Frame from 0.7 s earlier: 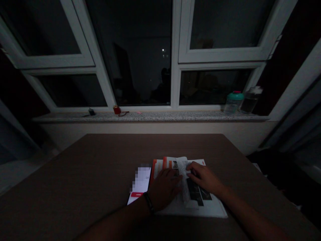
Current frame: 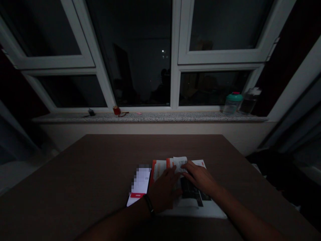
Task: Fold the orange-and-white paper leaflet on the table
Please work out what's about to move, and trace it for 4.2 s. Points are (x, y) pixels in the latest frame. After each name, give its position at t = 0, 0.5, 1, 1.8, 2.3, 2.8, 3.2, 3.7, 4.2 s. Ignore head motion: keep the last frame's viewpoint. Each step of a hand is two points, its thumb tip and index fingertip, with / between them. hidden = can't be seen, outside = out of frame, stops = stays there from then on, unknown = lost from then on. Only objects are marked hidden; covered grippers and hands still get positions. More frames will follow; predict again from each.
left hand: (180, 193)/(183, 174) (180, 189)/(178, 177) (174, 193)/(175, 172) (173, 196)/(173, 172) stops
right hand: (184, 173)/(181, 169) (187, 176)/(185, 169) (184, 178)/(181, 170) (184, 179)/(182, 170) (187, 173)/(185, 169) (188, 175)/(191, 176) (189, 175)/(190, 176) (190, 178)/(191, 178) (190, 180)/(187, 177)

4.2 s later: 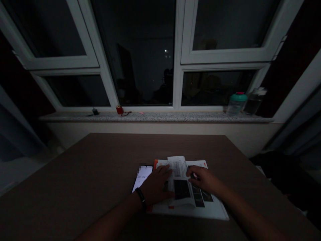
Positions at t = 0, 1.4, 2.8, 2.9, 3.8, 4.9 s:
orange-and-white paper leaflet: (180, 181) (176, 177) stops
small pink eraser: hidden (191, 176) (186, 175) (186, 176) (185, 175) (185, 172)
left hand: (174, 198)/(174, 172) (174, 198)/(177, 175) (177, 201)/(183, 181) (176, 201)/(184, 181) (172, 190)/(183, 180) (175, 192)/(181, 178)
right hand: (191, 180)/(188, 177) (189, 185)/(184, 176) (187, 182)/(181, 172) (187, 182)/(181, 174) (187, 181)/(181, 172) (185, 177)/(179, 168)

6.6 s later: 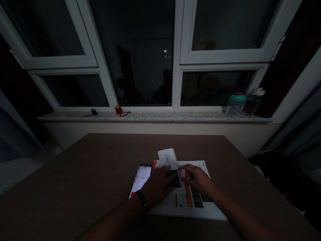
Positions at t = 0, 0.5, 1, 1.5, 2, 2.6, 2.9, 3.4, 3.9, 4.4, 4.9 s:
orange-and-white paper leaflet: (172, 173) (171, 172) (172, 172) (172, 173) (175, 176) stops
small pink eraser: (183, 173) (183, 186) (186, 181) (183, 186) (186, 175) (184, 177) (185, 176) (187, 176) (188, 172) stops
left hand: (171, 189)/(178, 175) (170, 188)/(177, 177) (173, 197)/(180, 180) (172, 193)/(177, 182) (173, 196)/(179, 189) (175, 197)/(181, 188) (174, 197)/(181, 188) (175, 197)/(183, 188) (174, 196)/(182, 189) (175, 196)/(183, 189) (176, 196)/(178, 191)
right hand: (184, 179)/(178, 169) (183, 193)/(177, 182) (187, 187)/(180, 177) (184, 193)/(177, 182) (187, 180)/(184, 171) (186, 183)/(182, 175) (186, 182)/(184, 174) (186, 180)/(185, 173) (188, 176)/(186, 170) stops

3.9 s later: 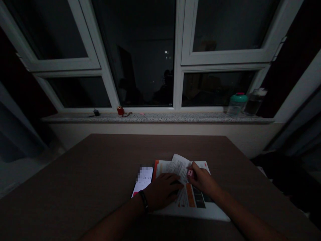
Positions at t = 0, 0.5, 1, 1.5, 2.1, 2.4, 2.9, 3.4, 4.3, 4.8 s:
orange-and-white paper leaflet: (179, 178) (179, 178) (178, 178) (177, 180) (177, 180) (176, 181) (175, 184) (174, 187) stops
small pink eraser: (190, 173) (190, 172) (190, 172) (186, 180) (186, 178) (190, 173) (187, 177) (185, 176) (185, 180) (188, 175)
right hand: (189, 177)/(188, 170) (190, 175)/(188, 171) (190, 176)/(188, 171) (186, 180)/(185, 180) (186, 181)/(185, 176) (189, 176)/(189, 173) (186, 181)/(186, 175) (186, 182)/(183, 173) (188, 180)/(188, 181) (190, 176)/(190, 178)

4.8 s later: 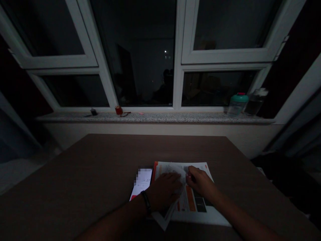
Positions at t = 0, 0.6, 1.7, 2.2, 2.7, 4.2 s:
small pink eraser: (189, 177) (189, 177) (185, 181) (187, 178) (190, 171) (184, 187)
left hand: (179, 198)/(183, 187) (179, 197)/(185, 185) (179, 199)/(185, 185) (178, 198)/(186, 186) (178, 198)/(185, 186) (178, 199)/(183, 180)
right hand: (190, 178)/(190, 180) (191, 177)/(191, 179) (188, 183)/(187, 185) (190, 178)/(189, 181) (192, 171)/(192, 173) (186, 190)/(188, 189)

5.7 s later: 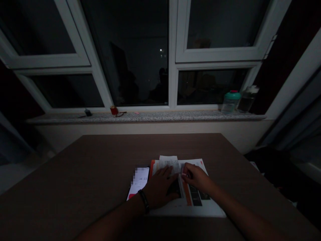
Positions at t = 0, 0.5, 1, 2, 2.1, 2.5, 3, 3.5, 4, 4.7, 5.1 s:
orange-and-white paper leaflet: (172, 180) (172, 179) (171, 178) (175, 181) (178, 186) (179, 187) (181, 187) (181, 188) (180, 187) (174, 178) (178, 178)
small pink eraser: (184, 175) (184, 185) (183, 186) (185, 176) (186, 173) (186, 174) (186, 173) (185, 172) (185, 173) (188, 173) (193, 170)
left hand: (178, 199)/(179, 175) (178, 198)/(180, 174) (177, 195)/(178, 173) (175, 197)/(179, 176) (177, 200)/(183, 180) (170, 186)/(171, 169) (176, 195)/(181, 174) (177, 198)/(185, 177) (176, 194)/(180, 168) (173, 181)/(176, 166) (177, 190)/(177, 174)
right hand: (185, 177)/(185, 176) (186, 188)/(187, 186) (186, 189)/(187, 187) (184, 177)/(187, 179) (185, 174)/(187, 175) (187, 175)/(188, 175) (186, 175)/(188, 175) (185, 171)/(187, 171) (184, 175)/(185, 175) (188, 175)/(188, 175) (194, 172)/(194, 172)

